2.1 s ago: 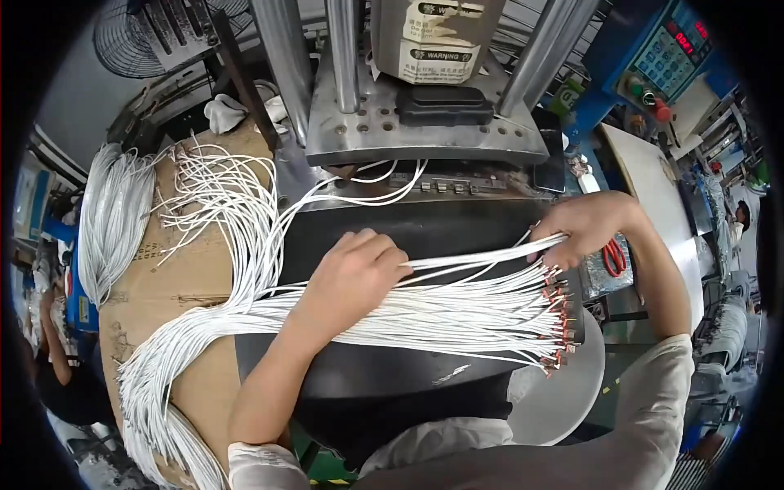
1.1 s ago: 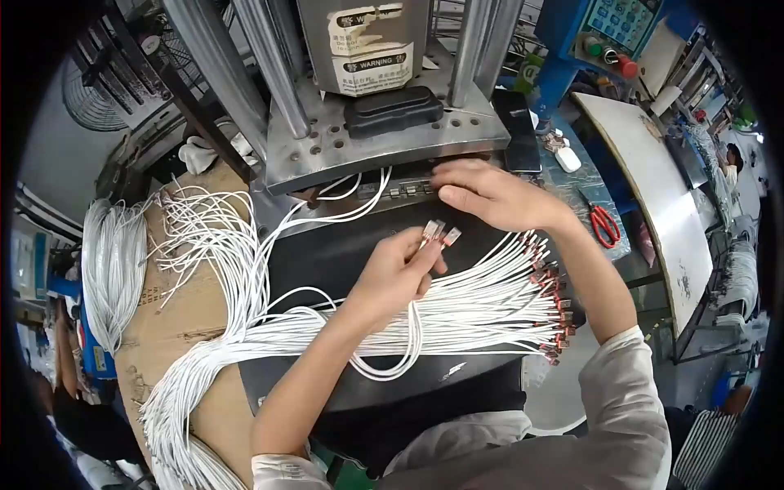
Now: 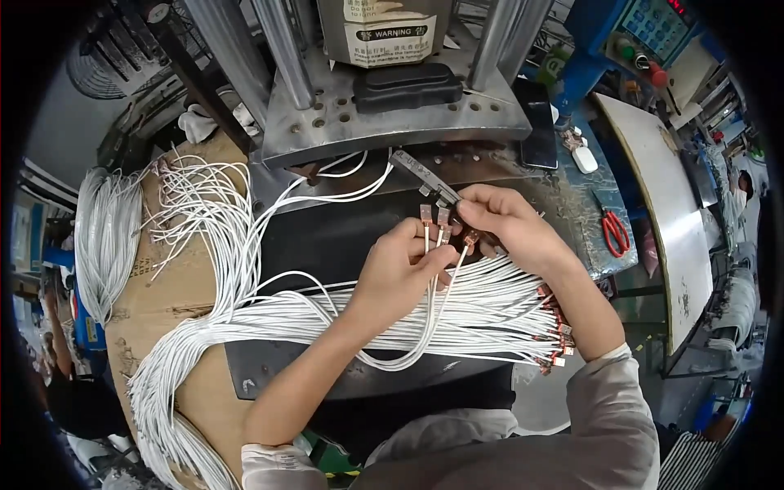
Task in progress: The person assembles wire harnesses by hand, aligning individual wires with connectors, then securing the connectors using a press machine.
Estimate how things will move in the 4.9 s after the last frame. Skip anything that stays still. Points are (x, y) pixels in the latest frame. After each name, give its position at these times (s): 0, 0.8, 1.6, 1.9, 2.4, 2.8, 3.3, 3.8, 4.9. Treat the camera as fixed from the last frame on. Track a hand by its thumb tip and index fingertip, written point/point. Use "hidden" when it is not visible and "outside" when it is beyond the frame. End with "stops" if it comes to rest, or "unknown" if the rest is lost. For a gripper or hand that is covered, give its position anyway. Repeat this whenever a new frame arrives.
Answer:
bunch of four white USB cables: (434, 306) (438, 309) (448, 304) (466, 287) (463, 272) stops
bunch of four white USB cables: (337, 186) (337, 186) (337, 186) (337, 186) (332, 181) (337, 183) (345, 231) (338, 246) (361, 263)
metal connector jig bar: (435, 186) (449, 190) (439, 221) (442, 215) (423, 223) stops
metal connector jig bar: hidden hidden hidden hidden hidden hidden (428, 130) (446, 165) (446, 165)
left hand: (451, 251)/(448, 244) (459, 271)/(451, 257) (457, 260)/(458, 255) (433, 238)/(425, 246) (411, 163)/(410, 137) (406, 163)/(408, 125) (423, 214)/(411, 231) (293, 235)/(295, 271) (316, 246)/(320, 286)
right hand: (462, 203)/(454, 216) (466, 223)/(459, 209) (462, 240)/(455, 217) (476, 222)/(465, 199) (456, 117)/(451, 97) (458, 98)/(457, 85) (471, 129)/(472, 113) (491, 210)/(480, 197) (410, 242)/(390, 241)

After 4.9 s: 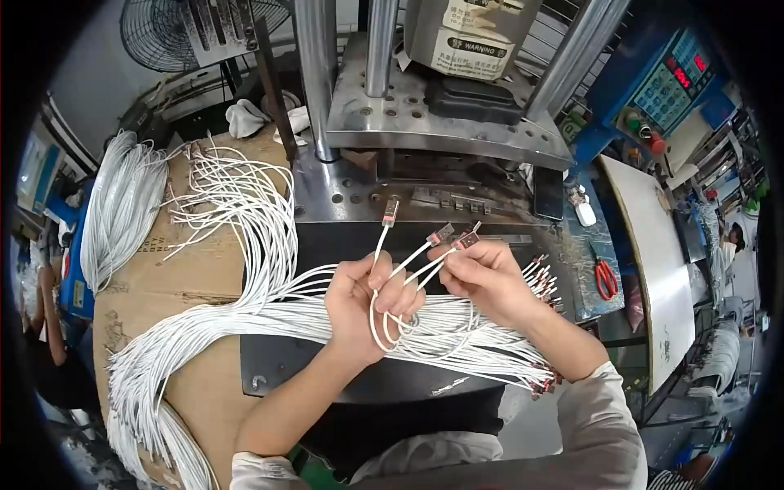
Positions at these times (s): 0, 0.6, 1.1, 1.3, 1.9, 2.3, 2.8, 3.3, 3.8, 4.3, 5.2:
bunch of four white USB cables: (472, 316) (491, 274) (464, 216) (444, 163) (443, 233) (433, 235) (428, 236) (428, 234) (431, 219) (431, 219) (358, 188)
metal connector jig bar: (496, 239) (480, 238) (455, 166) hidden hidden hidden hidden hidden hidden hidden hidden
left hand: (368, 253)/(368, 288) (509, 310)/(500, 281) (495, 251)/(475, 248) (468, 193)/(449, 199) (461, 168)/(440, 155) (440, 159)/(430, 142) (440, 160)/(438, 143) (444, 154)/(432, 138) (344, 431)/(354, 414) (316, 404)/(307, 390) (347, 236)/(353, 221)
right hand: (451, 262)/(430, 260) (532, 250)/(524, 232) (488, 169)/(479, 162) (492, 142)/(490, 130) (468, 145)/(468, 134) (450, 155)/(451, 163) (456, 155)/(457, 164) (480, 141)/(478, 128) (496, 416)/(483, 408) (485, 389)/(464, 379) (537, 342)/(523, 288)

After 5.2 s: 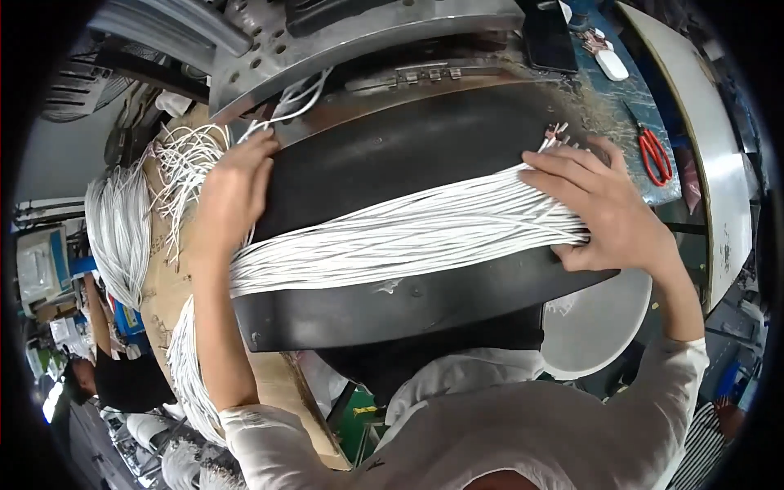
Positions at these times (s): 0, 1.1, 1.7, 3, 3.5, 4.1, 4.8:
bunch of four white USB cables: (288, 110) (333, 99) stops
bunch of four white USB cables: hidden (323, 136) (407, 131) (436, 264) (446, 249) (446, 245) (445, 242)
metal connector jig bar: (414, 77) hidden hidden (453, 80) (453, 80) (458, 90) (459, 103)
left hand: (285, 170)/(286, 150) (317, 173)/(303, 168) (370, 168)/(367, 187) (463, 158)/(457, 163) (460, 150)/(455, 151) (452, 146)/(449, 151) (449, 157)/(460, 168)
right hand: (562, 252)/(531, 178) (485, 192)/(467, 149) (568, 129)/(563, 116) (474, 89)/(462, 103) (479, 88)/(469, 98) (475, 120)/(472, 108) (474, 139)/(468, 112)

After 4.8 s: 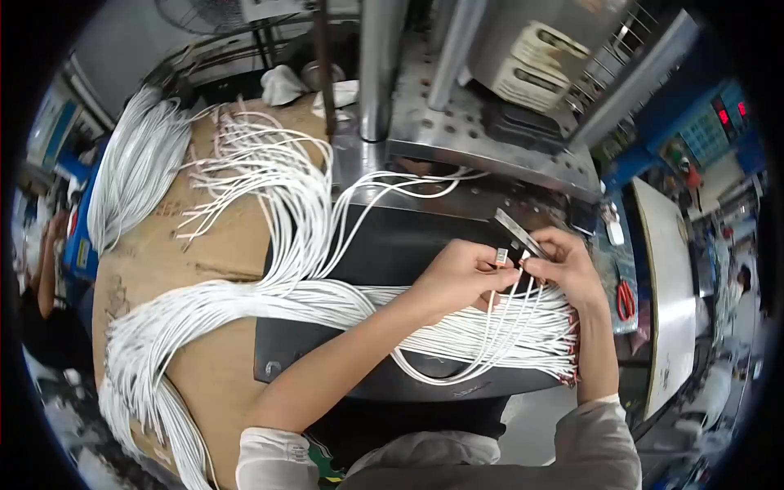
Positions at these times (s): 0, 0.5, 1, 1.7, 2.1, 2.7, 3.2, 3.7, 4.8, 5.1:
bunch of four white USB cables: (386, 184) (386, 184) (386, 184) (387, 186) (391, 234) hidden hidden hidden hidden hidden
bunch of four white USB cables: (502, 331) (505, 330) (511, 328) (526, 309) (526, 309) (526, 309) (504, 252) (469, 211) (467, 231) (467, 231)
metal connector jig bar: (524, 236) (515, 239) (507, 255) (513, 241) (513, 241) (513, 241) (494, 190) hidden hidden hidden
left hand: (519, 273)/(516, 282) (509, 270)/(506, 288) (503, 268)/(482, 289) (485, 188)/(487, 172) (424, 238)/(415, 241) (487, 321)/(492, 293) (535, 292)/(511, 283) (506, 195)/(485, 192) (325, 389)/(329, 376) (325, 396)/(329, 381)
right hand: (528, 265)/(526, 244) (522, 267)/(518, 248) (521, 274)/(515, 252) (518, 150)/(525, 130) (539, 196)/(542, 186) (572, 265)/(568, 252) (528, 201)/(518, 186) (544, 145)/(539, 130) (508, 390)/(494, 380) (467, 465)/(455, 453)

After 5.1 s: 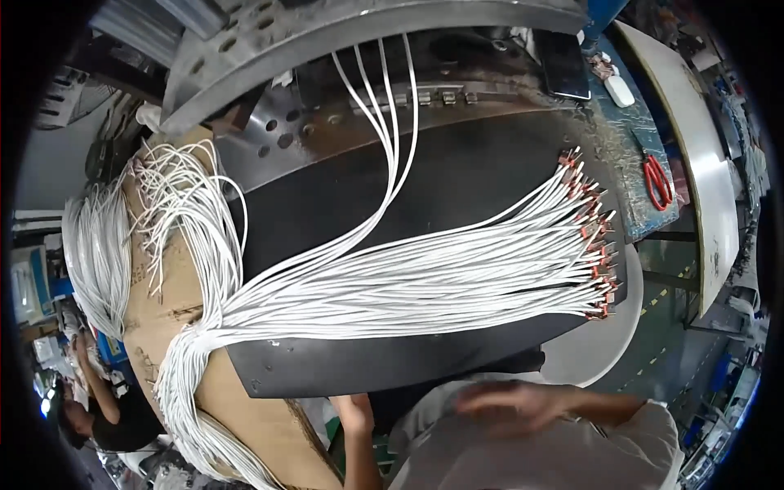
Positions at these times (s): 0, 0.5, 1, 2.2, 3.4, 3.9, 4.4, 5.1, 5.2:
bunch of four white USB cables: hidden hidden hidden hidden (471, 181) (559, 145) (476, 240) (469, 258) (468, 261)
metal connector jig bar: (423, 98) (423, 98) (423, 98) (423, 98) hidden hidden (439, 90) (435, 103) (430, 108)
left hand: (339, 376)/(341, 358) (378, 403)/(376, 364) (338, 392)/(332, 369) (378, 362)/(383, 343) (401, 210)/(384, 206) (562, 195)/(549, 207) (471, 159)/(481, 164) (481, 204)/(474, 193) (482, 201)/(476, 191)
right hand: (493, 423)/(479, 410) (335, 94)/(358, 38) (521, 428)/(476, 406) (475, 437)/(460, 418) (517, 186)/(498, 161) (637, 104)/(610, 106) (473, 108)/(468, 73) (477, 118)/(465, 139) (477, 123)/(465, 143)

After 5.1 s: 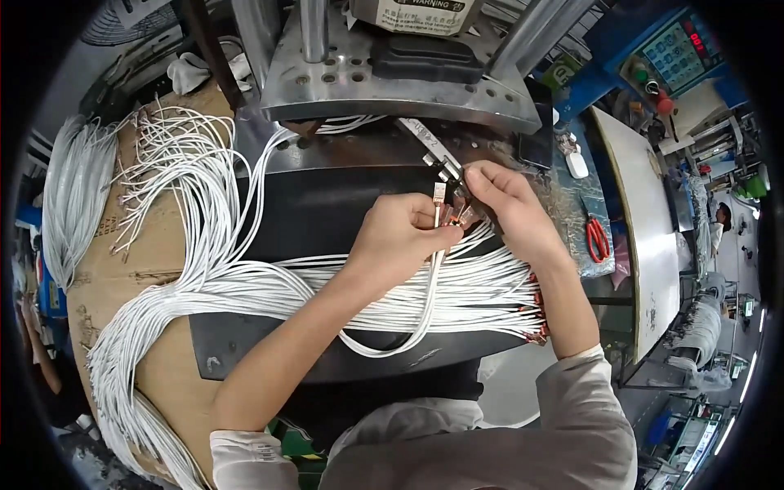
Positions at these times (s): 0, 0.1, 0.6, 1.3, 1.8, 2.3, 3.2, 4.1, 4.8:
bunch of four white USB cables: (288, 132) (288, 132) (288, 132) (288, 132) (288, 132) (288, 132) (332, 133) (357, 199) (378, 244)
bunch of four white USB cables: (432, 282) (435, 281) (440, 285) (449, 285) (457, 287) (449, 259) (466, 272) stops
metal connector jig bar: (435, 149) (430, 152) (439, 166) (442, 186) (448, 203) (455, 180) stops
left hand: (455, 234)/(450, 226) (457, 231)/(452, 224) (450, 217)/(448, 218) (451, 209)/(454, 212) (463, 232)/(455, 247) (431, 200)/(420, 200) (411, 125)/(408, 113) (289, 182)/(298, 234) (350, 219)/(348, 262)
right hand: (468, 168)/(453, 182) (467, 171)/(453, 185) (461, 196)/(452, 191) (461, 220)/(454, 199) (463, 226)/(455, 200) (463, 177)/(454, 150) (453, 88)/(457, 74) (493, 265)/(469, 240) (428, 232)/(416, 230)

